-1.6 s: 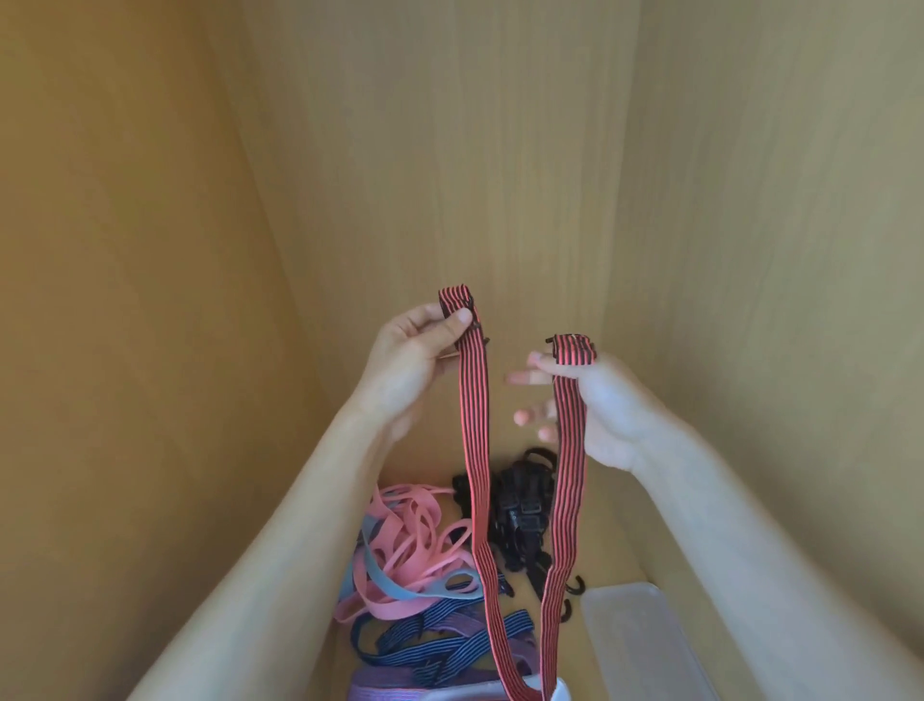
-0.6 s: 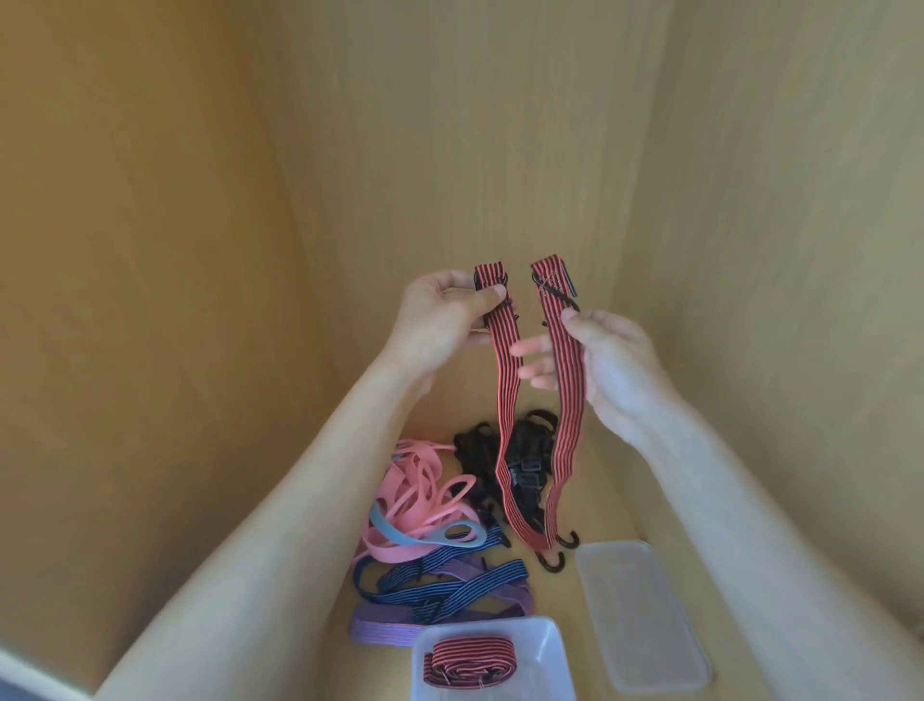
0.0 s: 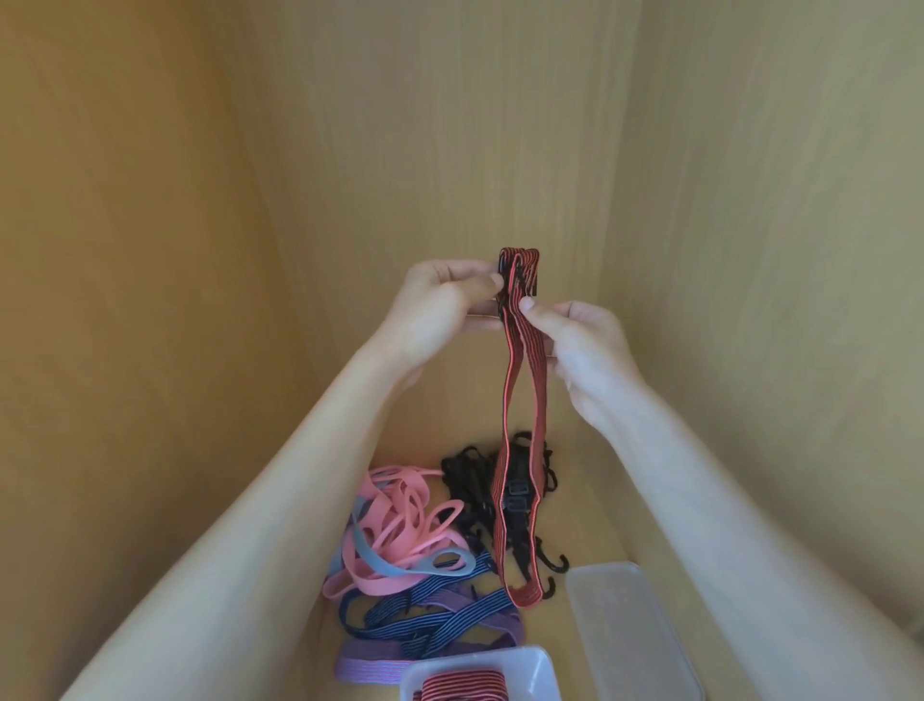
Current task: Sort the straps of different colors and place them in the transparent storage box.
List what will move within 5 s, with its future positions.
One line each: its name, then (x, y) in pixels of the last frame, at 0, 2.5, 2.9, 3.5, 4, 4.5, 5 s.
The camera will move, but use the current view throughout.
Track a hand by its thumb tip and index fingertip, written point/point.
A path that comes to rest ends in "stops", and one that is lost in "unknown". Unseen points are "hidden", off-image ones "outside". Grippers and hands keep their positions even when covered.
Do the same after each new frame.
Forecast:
red and black striped strap: (531, 354) hidden hidden (488, 407) (474, 404) (480, 398) (480, 406)

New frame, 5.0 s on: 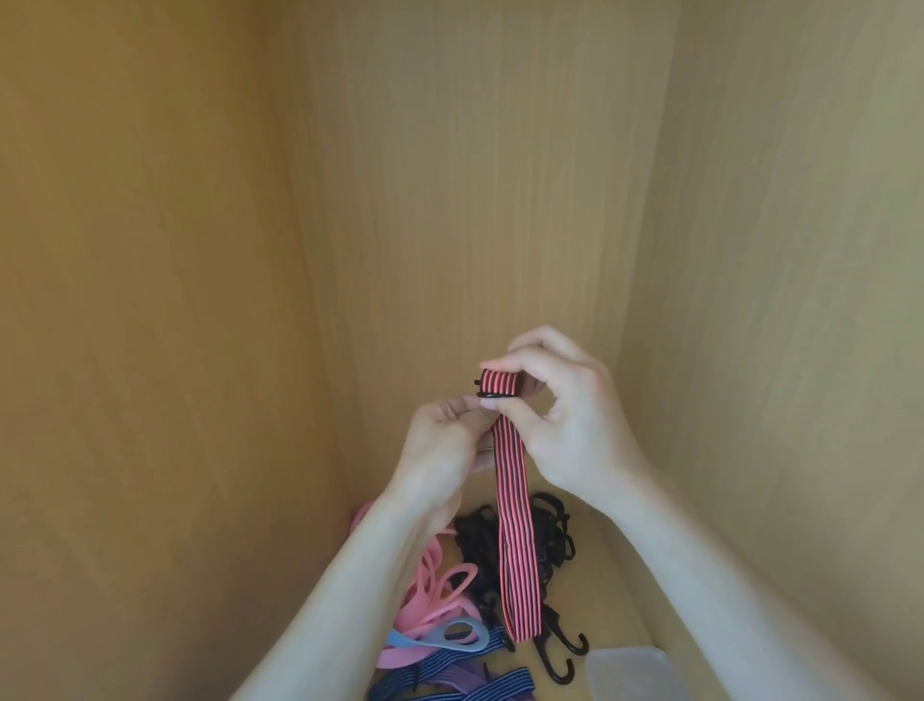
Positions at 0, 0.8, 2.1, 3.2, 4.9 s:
red and black striped strap: (513, 477) (502, 468) (490, 482) (484, 500) (497, 476)
left hand: (491, 403)/(516, 416) (497, 412)/(496, 373) (498, 457)/(512, 451) (468, 436)/(507, 469) (506, 519)/(521, 484)
right hand: (488, 394)/(484, 374) (503, 441)/(485, 397) (500, 418)/(503, 390) (496, 484)/(483, 441) (491, 482)/(496, 431)

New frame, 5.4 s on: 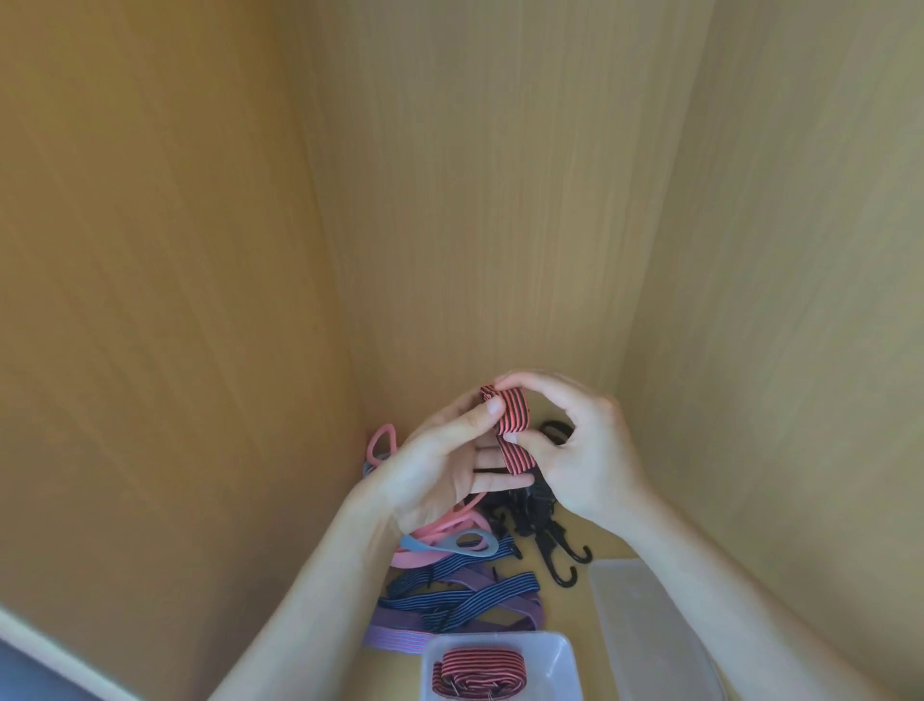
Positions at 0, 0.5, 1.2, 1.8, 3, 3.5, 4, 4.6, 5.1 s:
red and black striped strap: (503, 428) (495, 458) (491, 631) outside outside outside outside outside outside

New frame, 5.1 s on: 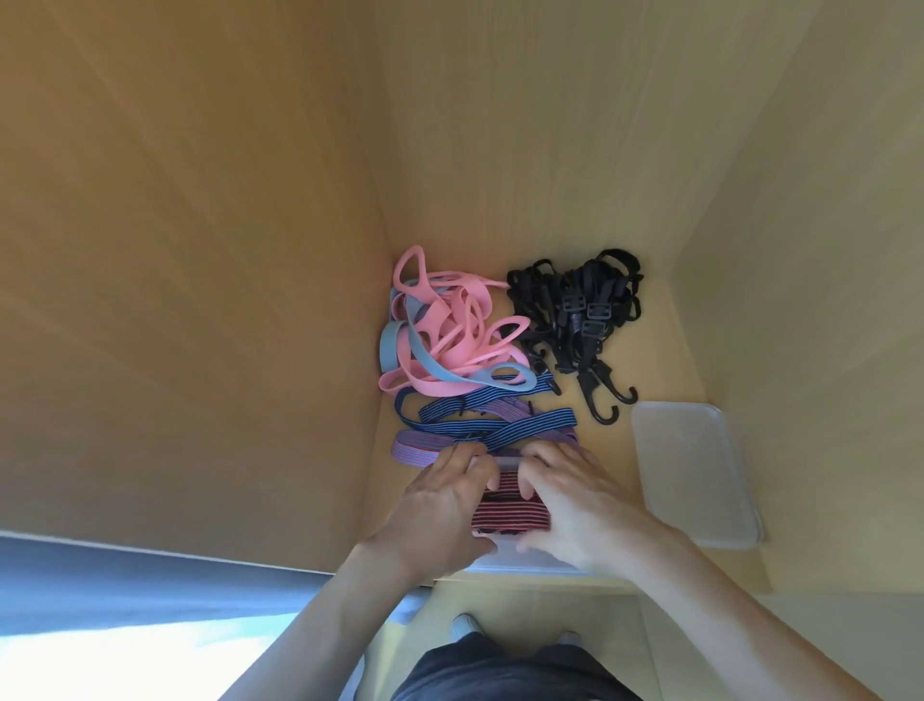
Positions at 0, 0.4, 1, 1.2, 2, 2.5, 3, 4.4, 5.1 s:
purple striped strap: (422, 449) (422, 449) (437, 450) (457, 420) (572, 272) (598, 105) outside (623, 188) (649, 251)
blue and black striped strap: (476, 425) (476, 425) (466, 410) (498, 405) (537, 455) stops
left hand: (495, 541)/(493, 483) (421, 489)/(423, 476) (417, 456)/(426, 442) (405, 425)/(422, 413) (555, 189)/(534, 144) (560, 323)/(561, 283) (577, 241)/(580, 247) (590, 141)/(626, 178) outside/(640, 201)
right hand: (510, 543)/(521, 491) (527, 428)/(520, 421) (536, 387)/(541, 380) (541, 379)/(548, 376) (541, 214)/(550, 234) outside outside (614, 168)/(598, 127) (620, 208)/(592, 153)

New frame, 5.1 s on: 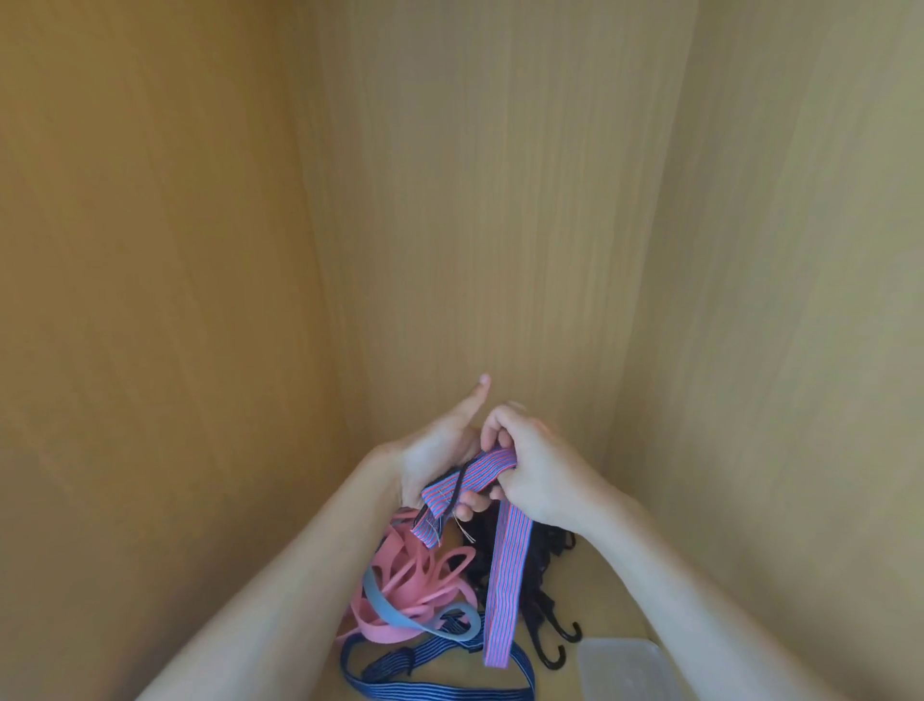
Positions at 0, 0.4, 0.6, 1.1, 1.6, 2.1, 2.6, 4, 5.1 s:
purple striped strap: (510, 520) (513, 508) (495, 524) (539, 501) (525, 503) (522, 476) (510, 420) (542, 404) (513, 402)
left hand: (496, 377)/(511, 482) (514, 414)/(493, 502) unknown
right hand: (511, 477)/(485, 449) (486, 495)/(496, 469) (483, 496)/(493, 505) (505, 432)/(496, 456) (522, 420)/(531, 464) (516, 436)/(509, 453) (511, 411)/(525, 403) (532, 334)/(526, 334) (533, 324)/(541, 303)

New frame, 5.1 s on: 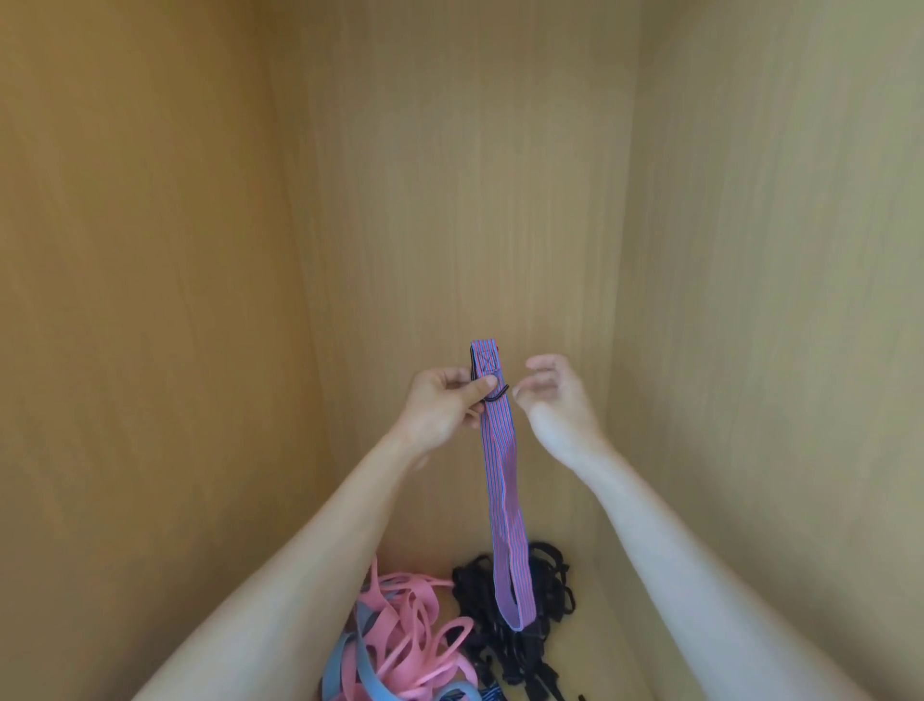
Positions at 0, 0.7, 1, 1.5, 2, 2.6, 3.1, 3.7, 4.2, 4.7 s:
purple striped strap: (500, 463) (482, 473) (477, 462) (474, 475) (484, 474) (508, 477) (481, 483) (476, 497) (470, 502) (476, 447)
left hand: (490, 382)/(491, 390) (479, 397)/(498, 408) (496, 393)/(512, 393) (496, 390)/(508, 389) (496, 400)/(516, 408) (496, 395)/(536, 396) (444, 343)/(512, 388) (472, 372)/(522, 416) (507, 429)/(511, 461) (496, 440)/(488, 462)
right hand: (514, 388)/(521, 368) (494, 382)/(486, 363) (507, 360)/(500, 348) (502, 348)/(499, 349) (504, 410)/(506, 389) (508, 442)/(512, 413) (487, 446)/(484, 441) (503, 421)/(496, 418) (504, 399)/(499, 389) (485, 403)/(483, 393)

